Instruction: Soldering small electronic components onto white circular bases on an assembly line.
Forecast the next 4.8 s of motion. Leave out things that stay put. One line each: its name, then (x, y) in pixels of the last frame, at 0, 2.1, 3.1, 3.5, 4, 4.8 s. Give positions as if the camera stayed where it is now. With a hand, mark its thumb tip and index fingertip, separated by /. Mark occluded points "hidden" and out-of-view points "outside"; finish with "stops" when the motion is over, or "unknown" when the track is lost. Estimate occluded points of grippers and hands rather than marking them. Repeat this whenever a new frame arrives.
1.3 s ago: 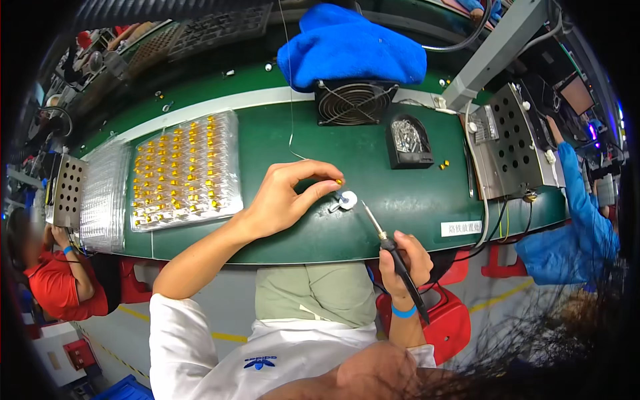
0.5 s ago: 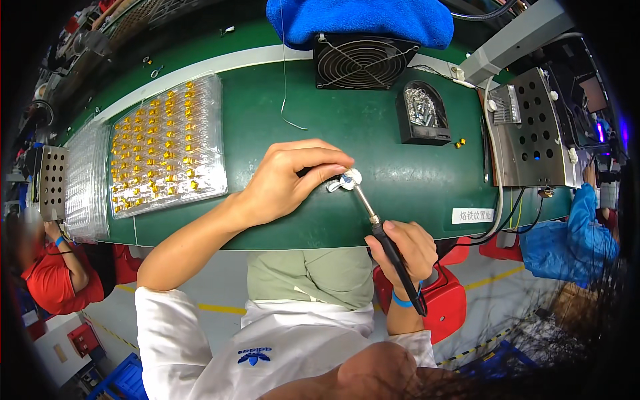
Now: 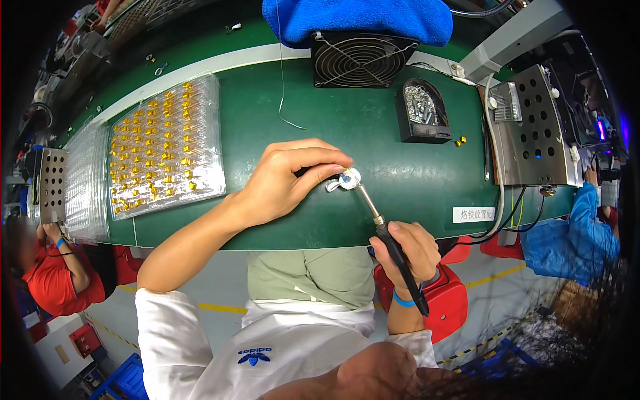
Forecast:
black-handled soldering iron: (390, 243) (386, 245) (388, 192) (394, 194) (393, 199) (387, 190)
white shell with blue circuit board: (339, 182) (339, 174) (193, 33) stops
small gold button component: hidden (344, 167) (187, 33) stops
white shell with blue circuit board: hidden hidden (203, 53) (250, 87) (346, 171) (338, 182)
left hand: (335, 168)/(347, 161) (335, 180)/(350, 146) (194, 35)/(196, 27) (211, 47)/(212, 41) (330, 175)/(334, 168) (183, 105)/(188, 92)
right hand: (368, 238)/(390, 222) (365, 237)/(384, 225) (375, 192)/(389, 168) (380, 197)/(392, 175) (369, 193)/(375, 188) (360, 192)/(363, 178)

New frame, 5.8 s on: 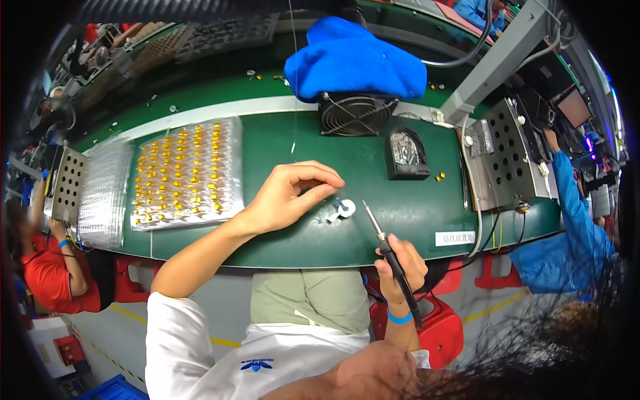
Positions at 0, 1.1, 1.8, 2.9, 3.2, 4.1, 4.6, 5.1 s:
black-handled soldering iron: (391, 258) (378, 265) (385, 264) (377, 265) stops
left hand: (330, 191)/(339, 187) (335, 206)/(346, 201) (334, 206)/(345, 200) (334, 207)/(345, 200) (334, 206)/(344, 200) (337, 212)/(350, 182) stops
right hand: (368, 262)/(389, 235) (363, 259)/(378, 247) (368, 261)/(387, 247) (363, 260)/(378, 249) stops

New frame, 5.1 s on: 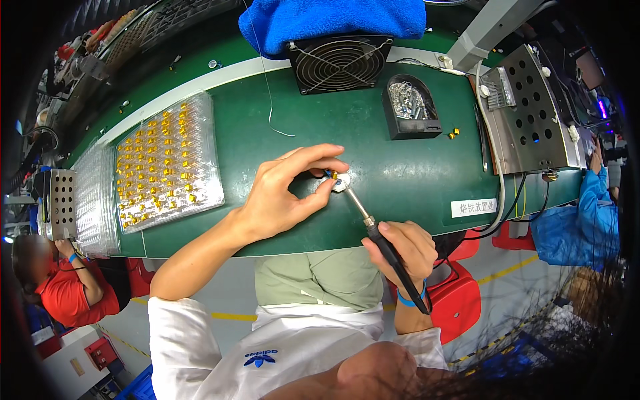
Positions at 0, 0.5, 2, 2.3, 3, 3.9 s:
black-handled soldering iron: (381, 243) (395, 232) (378, 243) (379, 244) (387, 243) (405, 202)
white shell with blue circuit board: (328, 178) (323, 192) (322, 180) (322, 181) (323, 178) (220, 44)
small gold button component: (334, 175) (334, 185) (332, 175) (332, 176) (333, 174) (241, 32)
left hand: (327, 184)/(340, 146) (332, 189)/(343, 164) (327, 183)/(340, 145) (328, 183)/(341, 147) (327, 182)/(341, 146) (286, 46)/(287, 40)
right hand: (363, 238)/(380, 224) (377, 232)/(397, 215) (361, 239)/(378, 222) (361, 240)/(378, 223) (369, 242)/(390, 225) (392, 202)/(407, 176)

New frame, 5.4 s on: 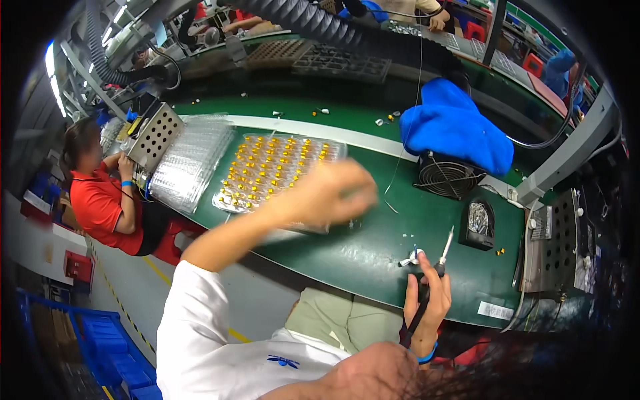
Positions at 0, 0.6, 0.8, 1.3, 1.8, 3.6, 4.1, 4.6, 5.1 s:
black-handled soldering iron: (437, 275) (440, 275) (439, 275) (438, 276) (443, 293) (421, 311) (425, 312) (429, 313) (422, 310)
small gold button component: hidden hidden hidden (320, 142) (413, 224) hidden hidden (418, 246) (417, 247)
white shell with blue circuit board: (277, 113) (315, 107) (341, 146) (350, 175) stops
left hand: (364, 192)/(367, 184) (308, 112)/(310, 107) (333, 148)/(337, 141) (315, 147)/(324, 140) (404, 224)/(412, 220) unknown
right hand: (413, 277)/(423, 261) (414, 275)/(427, 262) (414, 275)/(427, 261) (414, 274)/(428, 261) (423, 302)/(448, 277) (410, 304)/(427, 296) (413, 305)/(432, 298) (417, 308)/(438, 299) (413, 302)/(431, 294)

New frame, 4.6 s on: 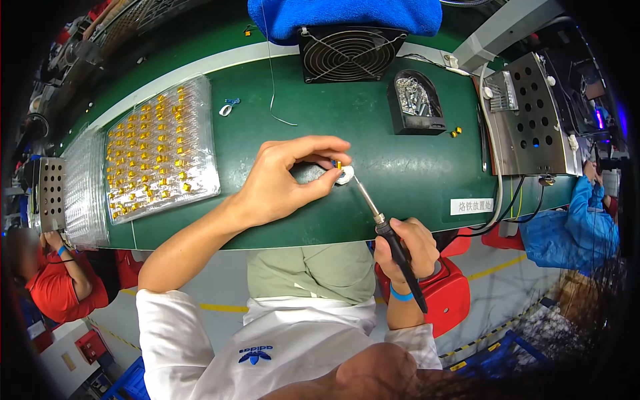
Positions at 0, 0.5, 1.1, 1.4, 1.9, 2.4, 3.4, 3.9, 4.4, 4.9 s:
black-handled soldering iron: (390, 240) (381, 238) (385, 239) (388, 235) (387, 206) (396, 199) (377, 190) (384, 194) (394, 221) (383, 232)
white shell with blue circuit board: (334, 172) (333, 172) (334, 171) (324, 170) (194, 45) (204, 37) (226, 23) stops
small gold button component: (339, 165) (339, 167) (341, 165) (330, 166) hidden hidden (225, 18) stops
white shell with blue circuit board: (227, 108) (227, 108) (227, 108) (227, 108) (227, 108) (264, 112) (329, 180) stops
small gold button component: hidden hidden hidden hidden hidden hidden hidden (167, 102) (315, 134) (339, 163)
left hand: (334, 173)/(345, 147) (331, 174)/(346, 141) (332, 175)/(348, 145) (329, 173)/(338, 153) (215, 54)/(219, 40) (254, 119)/(259, 109) (191, 124)/(190, 110) (158, 115)/(162, 100) (293, 144)/(307, 133) (327, 167)/(335, 158)
right hand: (373, 239)/(396, 219) (366, 231)/(385, 215) (370, 233)/(389, 218) (371, 236)/(392, 214) (368, 205)/(390, 179) (370, 203)/(391, 174) (352, 192)/(353, 179) (355, 194)/(361, 182) (365, 222)/(390, 191) (365, 226)/(388, 213)

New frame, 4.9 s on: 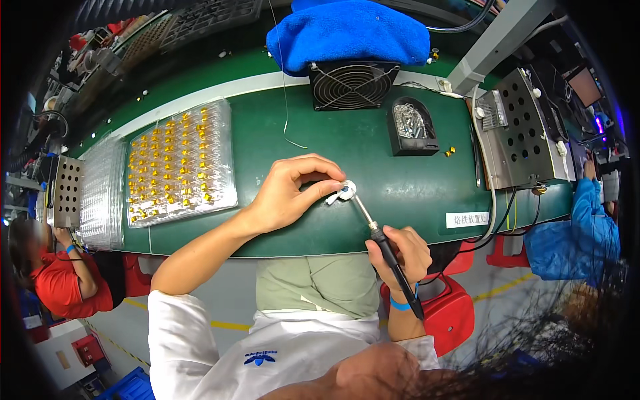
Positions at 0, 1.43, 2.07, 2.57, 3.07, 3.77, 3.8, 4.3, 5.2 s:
black-handled soldering iron: (383, 244) (390, 248) (382, 246) (384, 246) (429, 189) (378, 206) (380, 207) (416, 225) hidden
white shell with blue circuit board: (336, 196) (339, 189) (339, 189) (340, 189) (337, 201) (222, 59) stops
small gold button component: (344, 183) (341, 181) (341, 183) (342, 183) (338, 183) (211, 67) stops
left hand: (333, 185)/(340, 177) (337, 189)/(346, 167) (335, 191)/(345, 161) (337, 192)/(347, 162) (333, 190)/(342, 177) (184, 92)/(185, 83) (182, 90)/(183, 81) (187, 44)/(190, 37) (221, 15)/(222, 7)
right hand: (367, 239)/(387, 227) (371, 243)/(394, 226) (366, 241)/(385, 225) (368, 242)/(389, 227) (417, 185)/(431, 158) (366, 202)/(372, 181) (367, 203)/(374, 183) (397, 225)/(405, 208) (395, 200)/(400, 187)

